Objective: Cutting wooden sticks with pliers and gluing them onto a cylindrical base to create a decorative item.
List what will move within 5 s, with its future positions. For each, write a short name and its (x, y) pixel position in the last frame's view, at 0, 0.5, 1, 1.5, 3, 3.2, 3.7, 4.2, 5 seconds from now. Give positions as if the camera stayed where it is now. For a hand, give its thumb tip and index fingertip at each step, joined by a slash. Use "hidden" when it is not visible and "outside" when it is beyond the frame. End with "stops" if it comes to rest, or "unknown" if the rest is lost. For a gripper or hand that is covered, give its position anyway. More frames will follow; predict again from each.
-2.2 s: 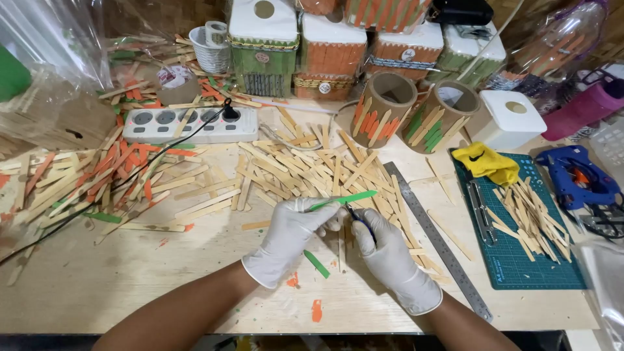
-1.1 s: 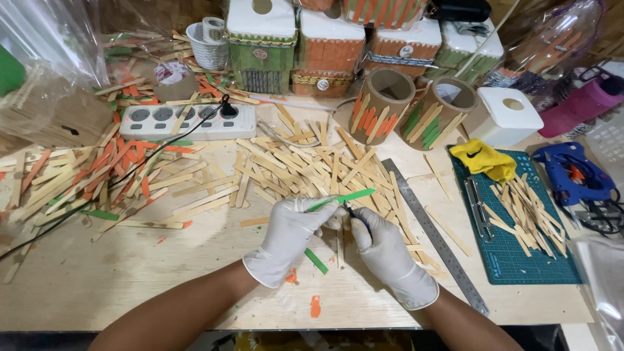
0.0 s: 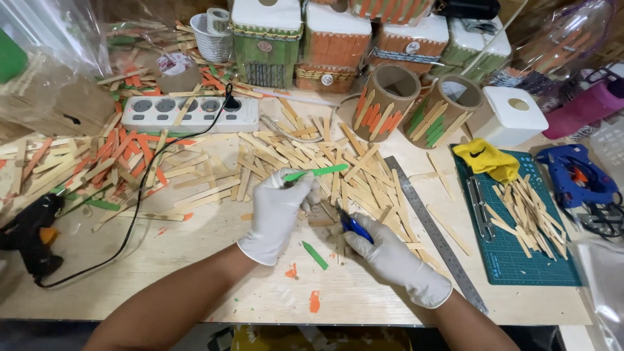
blue-handled cutting pliers: (353, 225) (369, 210) (362, 209) (365, 214) (360, 214) (369, 211) (365, 215) stops
green wooden stick: (317, 173) (338, 210) (333, 172) (349, 189) (340, 175) (344, 177) (350, 188) (352, 194) (354, 196)
left hand: (312, 176)/(313, 180) (339, 209)/(334, 213) (337, 193)/(337, 190) (336, 206)/(337, 200) (330, 193)/(330, 187) (331, 194)/(331, 189) (337, 206)/(339, 197) (337, 209)/(342, 201) (340, 213)/(344, 205)
right hand: (335, 233)/(332, 223) (344, 227)/(350, 215) (365, 206)/(353, 206) (359, 212)/(356, 212) (352, 219)/(352, 209) (356, 211)/(354, 207) (356, 219)/(352, 213) (356, 217)/(352, 208) (355, 222)/(356, 217)

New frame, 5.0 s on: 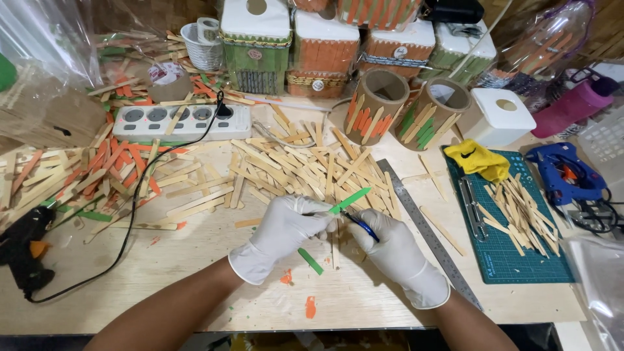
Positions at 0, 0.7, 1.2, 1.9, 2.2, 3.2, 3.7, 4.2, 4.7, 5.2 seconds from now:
blue-handled cutting pliers: (360, 224) (357, 220) (401, 189) (399, 204) (383, 221) (349, 216) (352, 221) (344, 219) (364, 223) (364, 223)
green wooden stick: (348, 202) (342, 194) (353, 210) (347, 217) (339, 221) (293, 261) stops
left hand: (335, 219)/(338, 211) (323, 204)/(327, 201) (337, 223)/(338, 210) (337, 229)/(340, 220) (323, 232)/(329, 228) (278, 242)/(286, 234) (300, 263)/(305, 253) (305, 241)/(312, 235) (297, 242)/(298, 236) (306, 245)/(301, 238)
right hand: (350, 227)/(351, 223) (347, 229)/(349, 211) (366, 206)/(372, 188) (358, 212)/(371, 200) (351, 217)/(358, 208) (349, 219)/(354, 202) (352, 230)/(353, 208) (345, 246)/(343, 232) (323, 255)/(319, 249) (328, 250)/(320, 248)

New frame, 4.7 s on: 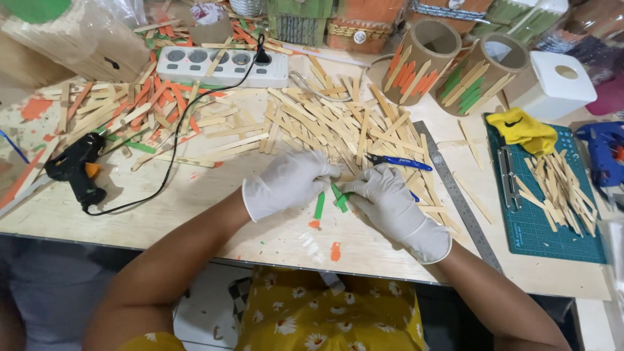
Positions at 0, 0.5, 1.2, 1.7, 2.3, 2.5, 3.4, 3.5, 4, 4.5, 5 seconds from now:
short pointed green stick: (339, 197) (343, 201) (335, 187) (340, 189) (340, 189) (340, 189) (340, 189) (340, 189) (340, 189) (340, 189) (336, 178)
black hot glue gun: (76, 167) (76, 167) (76, 167) (84, 149) (78, 160) (74, 156) (360, 90) (365, 95) (397, 80) (395, 93) (393, 103)
left hand: (328, 185)/(328, 181) (334, 193)/(331, 185) (307, 164)/(310, 159) (94, 160)/(56, 169) (104, 175)/(73, 200) (100, 188)/(82, 198) (351, 125)/(344, 114) (357, 133)/(350, 115) (324, 192)/(323, 186) (325, 176)/(328, 169) (323, 174)/(322, 167)
right hand: (351, 202)/(347, 195) (356, 198)/(348, 196) (343, 197)/(348, 191) (388, 156)/(389, 160) (395, 163)/(396, 166) (393, 167)/(398, 169) (346, 132)/(367, 103) (341, 130)/(363, 101) (378, 102)/(381, 100) (376, 109)/(380, 117) (384, 122)/(387, 134)

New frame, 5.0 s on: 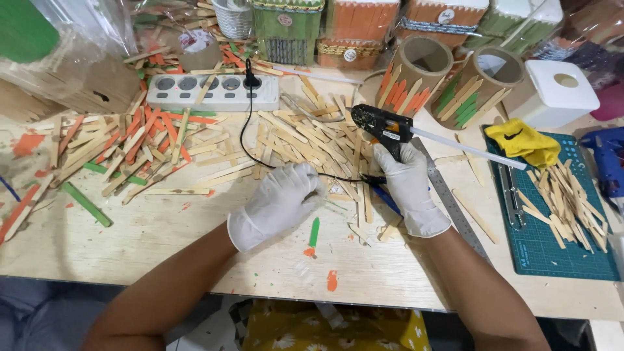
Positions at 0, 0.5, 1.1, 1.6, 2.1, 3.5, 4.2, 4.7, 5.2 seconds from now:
short pointed green stick: (330, 204) (299, 142) (302, 153) (303, 153) (303, 152) (243, 112) (271, 145) (374, 161) (529, 144)
black hot glue gun: (383, 127) (367, 141) (355, 151) (354, 150) (356, 149) (319, 146) (269, 158) (257, 147) (257, 147)
left hand: (316, 202)/(313, 195) (287, 150)/(288, 148) (297, 165)/(295, 157) (298, 167)/(294, 159) (298, 168)/(295, 161) (231, 135)/(225, 126) (254, 168)/(245, 155) (358, 173)/(356, 161) (445, 143)/(441, 129)
right hand: (375, 146)/(379, 158) (361, 159)/(368, 175) (353, 170)/(360, 186) (348, 168)/(355, 182) (350, 166)/(356, 179) (333, 177)/(334, 138) (276, 178)/(278, 138) (384, 170)/(390, 161) (523, 150)/(530, 148)

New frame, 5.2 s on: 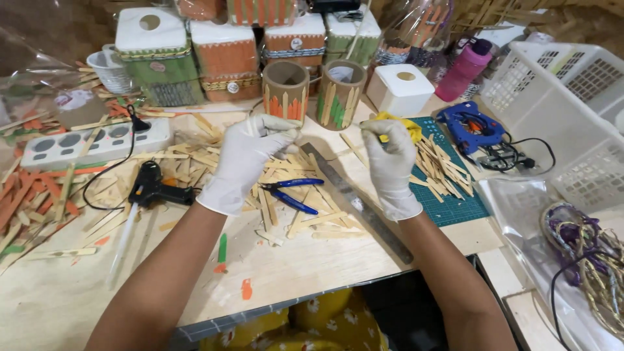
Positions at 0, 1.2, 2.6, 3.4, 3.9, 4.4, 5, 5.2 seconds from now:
short pointed green stick: (369, 125) (378, 95) (367, 100) (364, 101) (365, 104) (365, 104) (361, 106) (361, 108)
cardboard cylinder with green and plain sticks: (339, 96) (351, 100) (353, 100) (352, 100) (352, 101) (351, 103) stops
left hand: (296, 136)/(291, 126) (351, 88)/(350, 86) (369, 63)/(357, 78) (374, 65)/(356, 81) (372, 87)/(354, 77) (367, 88)/(354, 78) (360, 92)/(353, 80) (360, 91)/(354, 85)
right hand: (363, 129)/(363, 126) (377, 108)/(381, 106) (370, 108)/(371, 108) (367, 108)/(370, 110) (366, 108)/(370, 112) (366, 107)/(370, 109) (363, 109)/(367, 112) (367, 108)/(370, 115)

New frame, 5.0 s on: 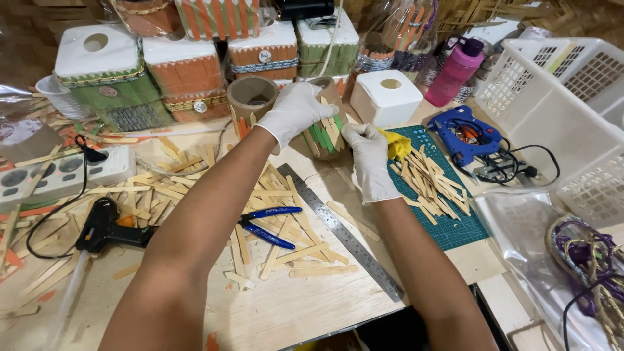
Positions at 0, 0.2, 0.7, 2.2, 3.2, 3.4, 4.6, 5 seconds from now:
green wooden stick: hidden hidden hidden hidden (183, 302) (183, 302) (25, 229) (29, 201)
left hand: (334, 110)/(326, 97) (333, 110)/(328, 102) (335, 113)/(330, 108) (330, 126)/(317, 107) (42, 287)/(45, 299) (98, 307)/(106, 296) (18, 245)/(24, 239) (33, 217)/(31, 214)
right hand: (341, 126)/(346, 129) (345, 125)/(349, 132) (346, 128)/(351, 137) (337, 172)/(342, 170) (281, 208)/(282, 201) (223, 264)/(220, 258) (90, 242)/(77, 219) (121, 244)/(121, 220)

